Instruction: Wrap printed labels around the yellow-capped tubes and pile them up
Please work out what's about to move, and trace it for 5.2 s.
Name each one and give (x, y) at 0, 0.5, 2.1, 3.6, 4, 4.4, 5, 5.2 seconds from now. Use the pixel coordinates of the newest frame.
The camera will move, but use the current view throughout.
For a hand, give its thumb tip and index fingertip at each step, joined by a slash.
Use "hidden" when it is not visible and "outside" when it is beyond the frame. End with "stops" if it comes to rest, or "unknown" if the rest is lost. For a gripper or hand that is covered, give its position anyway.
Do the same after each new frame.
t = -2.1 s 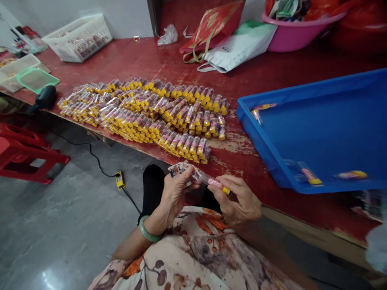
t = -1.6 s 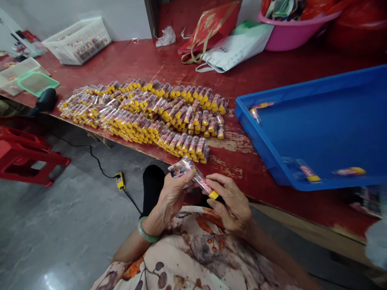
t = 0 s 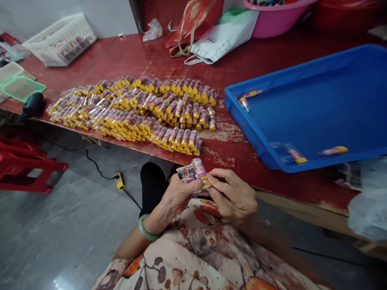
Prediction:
stack of printed labels: (186, 173) (184, 170) (161, 157) (167, 163) (168, 163) (171, 165) (181, 169) (181, 169)
yellow-capped tube: (244, 105) (244, 105) hidden (188, 169) (186, 171) (186, 168) (195, 166) (195, 166)
left hand: (207, 182)/(203, 176) (203, 177)/(202, 173) (173, 156)/(172, 154) (174, 153)/(174, 156) (176, 156)/(177, 159) (183, 163)/(185, 163) (199, 171)/(199, 166) (198, 171)/(200, 166)

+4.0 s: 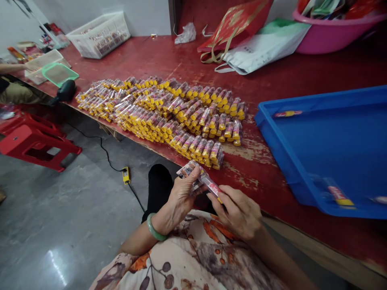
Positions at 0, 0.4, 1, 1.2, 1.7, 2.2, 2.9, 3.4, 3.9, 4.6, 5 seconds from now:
stack of printed labels: (188, 172) (193, 176) (207, 183) (207, 183) (206, 183) (206, 183) (202, 181) (205, 189) (220, 193) (202, 174) (217, 175)
yellow-capped tube: (212, 187) (214, 185) (225, 186) (225, 186) (223, 186) (222, 186) (216, 180) (216, 180) (235, 197) (234, 160) (234, 160)
yellow-capped tube: (338, 193) (338, 193) (338, 193) (338, 193) (338, 193) (338, 193) (338, 193) (338, 193) (338, 193) (338, 193) (342, 176)
left hand: (200, 167)/(198, 168) (211, 178)/(208, 176) (230, 192)/(226, 184) (229, 192)/(227, 184) (229, 191)/(222, 188) (228, 190)/(224, 187) (225, 185)/(220, 184) (224, 196)/(224, 181) (239, 200)/(236, 195) (213, 175)/(212, 171) (233, 180)/(225, 177)
right hand: (213, 197)/(216, 194) (227, 201)/(222, 189) (237, 199)/(233, 196) (236, 200)/(233, 197) (232, 200)/(226, 197) (232, 200)/(227, 195) (225, 199)/(219, 197) unknown

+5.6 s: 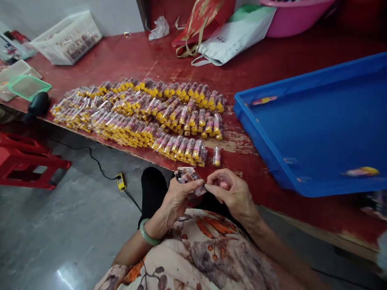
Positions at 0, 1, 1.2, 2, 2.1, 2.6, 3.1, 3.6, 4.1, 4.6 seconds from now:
stack of printed labels: (188, 176) (182, 176) (183, 175) (173, 174) stops
yellow-capped tube: (223, 184) (220, 182) (220, 183) (212, 192) (211, 193) (211, 193) (205, 192) (198, 191) (198, 190) (205, 194)
left hand: (205, 181)/(198, 178) (200, 180)/(196, 178) (201, 182)/(197, 178) (187, 174)/(184, 171) (187, 174)/(183, 170) (188, 176)/(185, 173) (187, 177)/(186, 174) (186, 178)/(183, 174) (187, 178)/(182, 176) (190, 181)/(186, 176)
right hand: (207, 184)/(211, 182) (202, 184)/(209, 181) (202, 185)/(208, 183) (209, 193)/(207, 189) (208, 194)/(206, 191) (208, 195)/(207, 191) (205, 194)/(201, 192) (199, 198)/(195, 192) (200, 195)/(197, 193) (202, 194)/(203, 193)

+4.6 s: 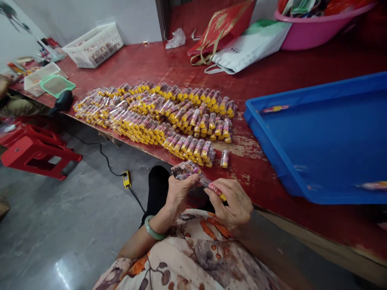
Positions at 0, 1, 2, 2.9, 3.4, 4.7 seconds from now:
stack of printed labels: (184, 171) (192, 173) (187, 171) (188, 173) (187, 173) (200, 180)
yellow-capped tube: (213, 188) (216, 202) (234, 189) (223, 195) (214, 189) (218, 185)
left hand: (199, 175)/(195, 171) (209, 181)/(204, 184) (199, 170)/(196, 171) (199, 169)/(198, 172) (203, 174)/(201, 175) (222, 192)/(217, 189)
right hand: (210, 188)/(212, 186) (211, 186)/(208, 181) (233, 194)/(231, 185) (219, 198)/(220, 192) (214, 198)/(210, 195) (226, 199)/(223, 191)

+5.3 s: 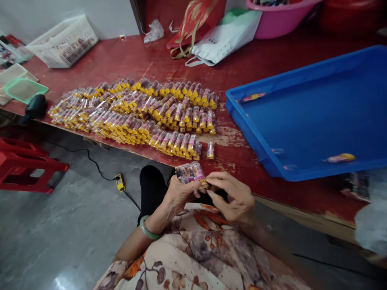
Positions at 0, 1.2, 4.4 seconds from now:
stack of printed labels: (184, 172) (179, 169) (132, 180)
yellow-capped tube: (200, 176) (212, 147) (195, 162)
yellow-capped tube: (340, 158) (340, 158) (110, 200)
left hand: (205, 182)/(202, 182) (187, 166)/(191, 168) (137, 174)/(139, 173)
right hand: (212, 189)/(207, 180) (207, 145)/(210, 143) (169, 179)/(166, 171)

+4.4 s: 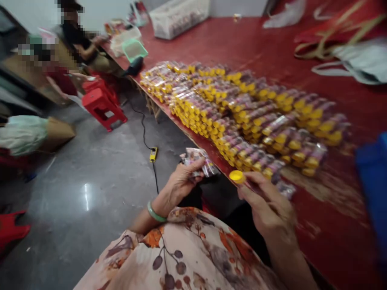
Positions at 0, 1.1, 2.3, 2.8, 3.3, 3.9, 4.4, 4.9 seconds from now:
stack of printed labels: (197, 162) (207, 163) (197, 165) (202, 170) (201, 171) (205, 169) (202, 169) (201, 168)
yellow-capped tube: (239, 180) (252, 182) hidden hidden (243, 194) (252, 194) (243, 193) (239, 193)
left hand: (209, 160)/(205, 160) (215, 159)/(208, 162) (208, 163)/(208, 166) (221, 175)/(215, 176) (214, 170)/(211, 174) (214, 166)/(211, 168) (216, 167)/(213, 168) (212, 165)/(209, 168)
right hand: (244, 187)/(243, 178) (257, 185)/(262, 166) unknown

